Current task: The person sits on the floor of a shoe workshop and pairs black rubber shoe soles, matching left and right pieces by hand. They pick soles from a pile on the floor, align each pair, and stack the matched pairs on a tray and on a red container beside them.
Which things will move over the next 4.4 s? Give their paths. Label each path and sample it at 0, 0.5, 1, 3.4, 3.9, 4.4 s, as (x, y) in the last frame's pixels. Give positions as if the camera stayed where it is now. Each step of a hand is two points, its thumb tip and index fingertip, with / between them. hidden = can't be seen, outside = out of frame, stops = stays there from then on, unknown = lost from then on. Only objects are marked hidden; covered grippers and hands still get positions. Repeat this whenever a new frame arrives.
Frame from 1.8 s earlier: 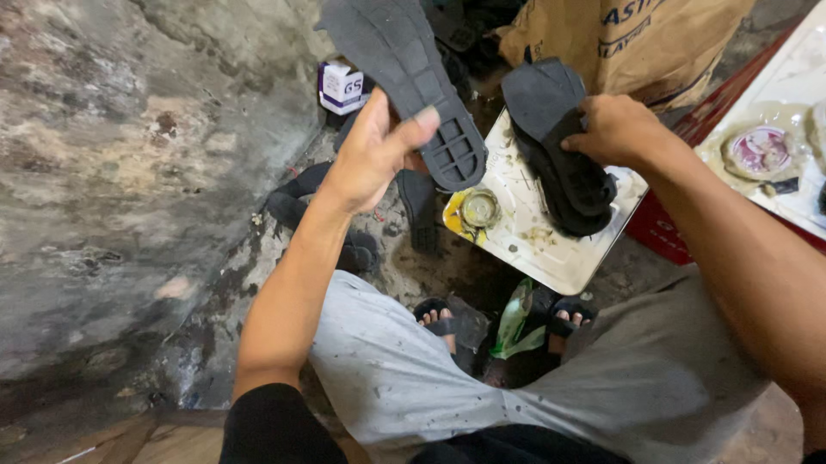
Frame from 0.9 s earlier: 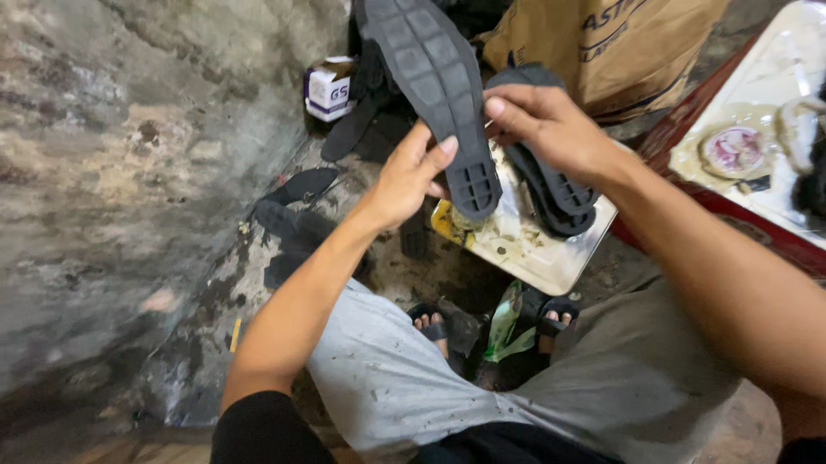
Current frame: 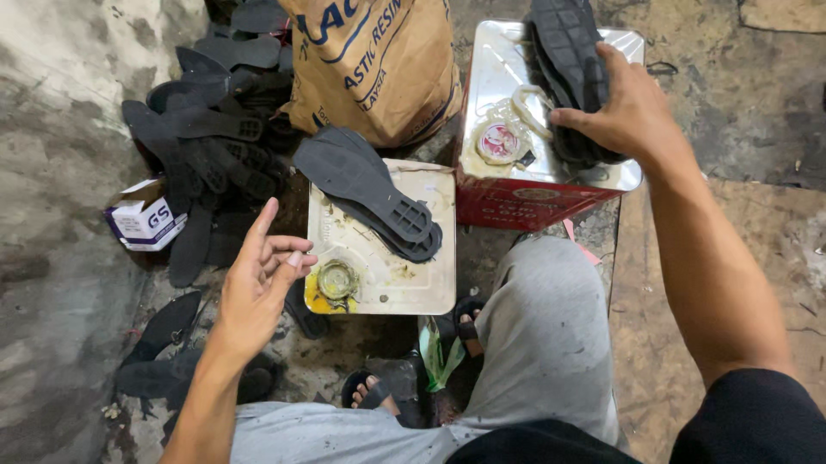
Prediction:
black rubber sole: hidden hidden hidden (159, 431) (156, 456) outside
left hand: (296, 258)/(272, 204) (282, 262)/(272, 216) (293, 261)/(292, 221) (214, 372)/(177, 417) (211, 412)/(189, 409) (136, 337)/(145, 301)

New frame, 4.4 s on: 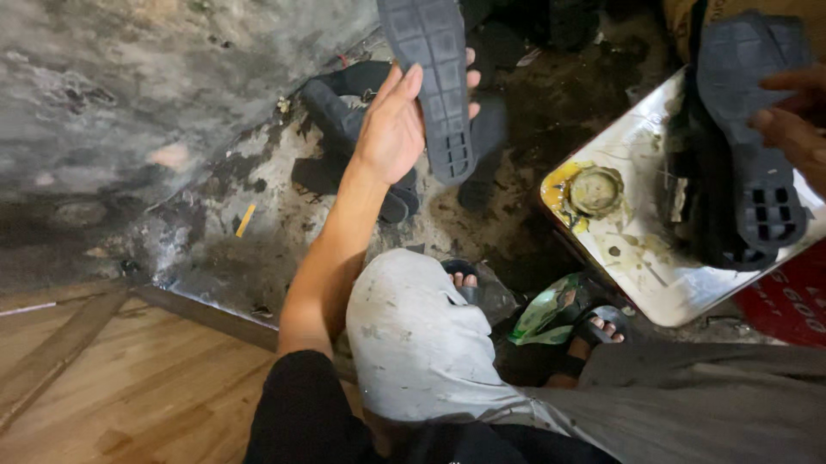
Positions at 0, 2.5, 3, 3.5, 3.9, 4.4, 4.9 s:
black rubber sole: (759, 129) hidden hidden hidden (747, 156) (760, 134) (767, 132)
black rubber sole: (436, 71) (324, 177) (314, 191) stops
black rubber sole: (365, 143) (365, 143) (372, 135) (340, 102) (374, 62) (393, 60) (394, 68)
left hand: (413, 68)/(443, 40) (363, 198)/(361, 203) (409, 166)/(401, 147) (368, 99)/(358, 88) (393, 75)/(379, 22) (386, 60)/(385, 6) (390, 64)/(378, 7)

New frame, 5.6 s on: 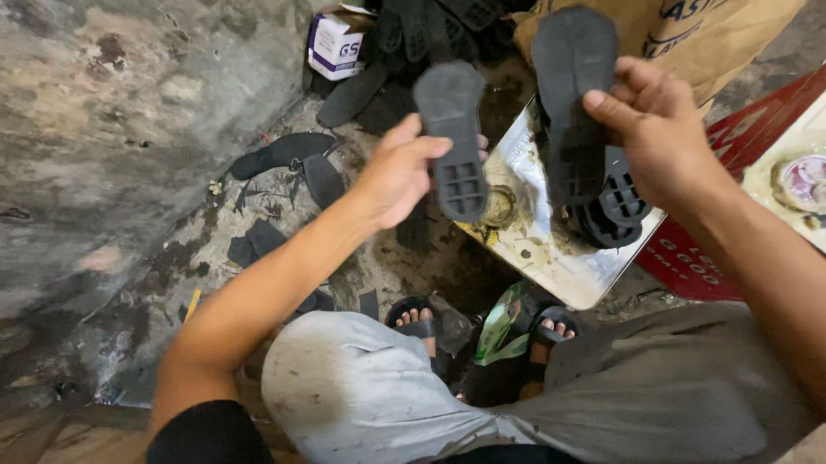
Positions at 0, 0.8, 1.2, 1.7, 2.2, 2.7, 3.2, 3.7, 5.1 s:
black rubber sole: (576, 103) (600, 113) (600, 116) (546, 168) stops
black rubber sole: (454, 139) (508, 144) (514, 167) (500, 188) stops
black rubber sole: hidden hidden hidden hidden (447, 49) (447, 49) (457, 76) outside (478, 33)
left hand: (443, 141)/(456, 120) (503, 167)/(511, 133) (510, 180)/(515, 159) (484, 172)/(456, 127) (384, 15)/(380, 13) (405, 25)/(387, 3) (452, 115)/(450, 71) (432, 11)/outside (467, 30)/outside
right hand: (590, 96)/(582, 74) (621, 105)/(609, 83) (623, 111)/(610, 88) (568, 183)/(565, 144) (627, 163)/(631, 116) (668, 174)/(668, 131) (630, 160)/(629, 118) (614, 163)/(613, 113) (594, 158)/(592, 110)

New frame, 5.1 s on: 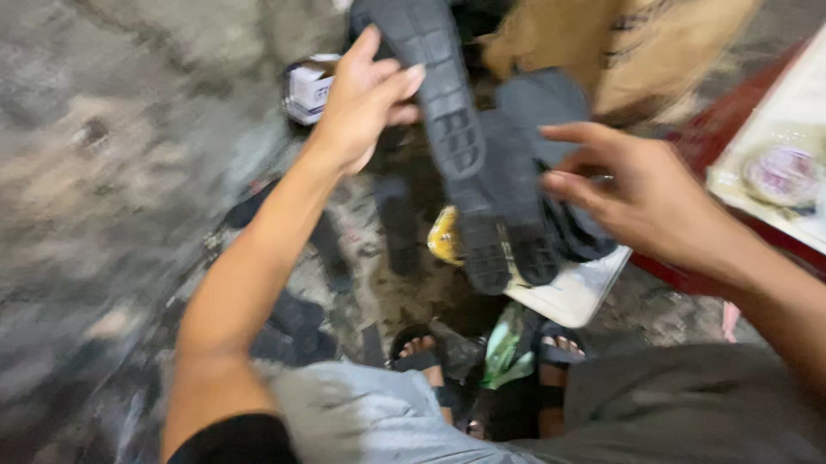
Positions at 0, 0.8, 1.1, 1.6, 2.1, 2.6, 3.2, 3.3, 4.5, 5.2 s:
black rubber sole: (519, 200) (519, 200) (519, 200) (519, 200) (519, 200) (517, 195) (536, 145) (537, 138) outside outside
black rubber sole: (432, 71) (518, 137) (530, 138) (422, 121) (379, 104) (406, 146) (448, 140) (472, 156) (443, 144) (454, 109)
left hand: (417, 73)/(407, 30) (520, 165)/(534, 119) (519, 157)/(535, 120) (408, 99)/(427, 71) (361, 113)/(366, 66) (386, 125)/(391, 96) (439, 159)/(445, 122) (461, 168)/(469, 129) (444, 148)/(448, 118) (445, 141)/(449, 101)
right hand: (554, 182)/(548, 134) (570, 136)/(549, 142) (553, 140)/(547, 128) (575, 121)/(566, 105) (623, 109)/(609, 98) (521, 185)/(545, 139) (563, 100)/(559, 92) (564, 89)/(560, 89) unknown

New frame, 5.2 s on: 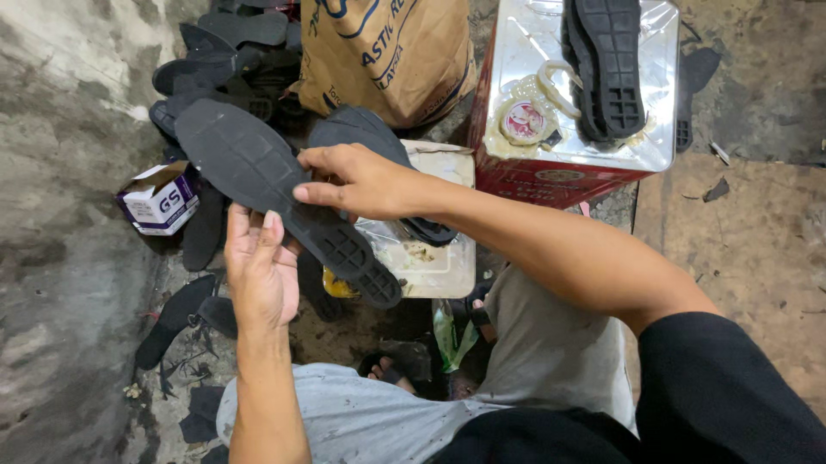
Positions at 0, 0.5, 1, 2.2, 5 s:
black rubber sole: (368, 277) (368, 277) (368, 277) (368, 277) (342, 234)
black rubber sole: (271, 183) (280, 176) (277, 180) (294, 177) (559, 123)
left hand: (272, 216)/(260, 181) (268, 213)/(264, 187) (271, 214)/(259, 185) (280, 212)/(253, 173) (321, 227)/(311, 214)
right hand: (299, 193)/(295, 178) (305, 190)/(298, 179) (305, 189)/(294, 176) (319, 177)/(302, 151) unknown

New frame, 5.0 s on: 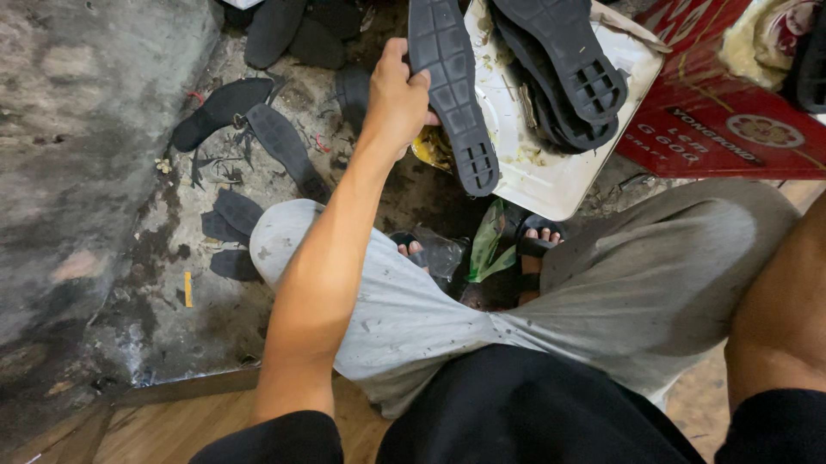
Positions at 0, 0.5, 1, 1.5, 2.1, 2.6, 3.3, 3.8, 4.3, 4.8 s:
black rubber sole: (452, 90) (449, 87) (461, 83) (488, 167) stops
black rubber sole: (565, 39) (565, 39) (565, 39) (572, 6) (482, 15) (451, 43) (467, 51) (476, 43) (449, 35) (432, 32)
black rubber sole: hidden hidden hidden hidden (540, 42) (548, 33) (494, 39) (504, 37) (545, 50) (557, 54)
small stack of black soles: (561, 116) (561, 116) (561, 116) (561, 116) (561, 116) (544, 99) (479, 52) (487, 43) (477, 14) (461, 9)
left hand: (427, 72)/(421, 50) (425, 72)/(420, 53) (436, 69)/(434, 44) (451, 65)/(415, 1) (462, 47)/(447, 5) (432, 47)/(432, 7) (484, 55)/outside (486, 56)/outside (462, 41)/outside (455, 39)/outside

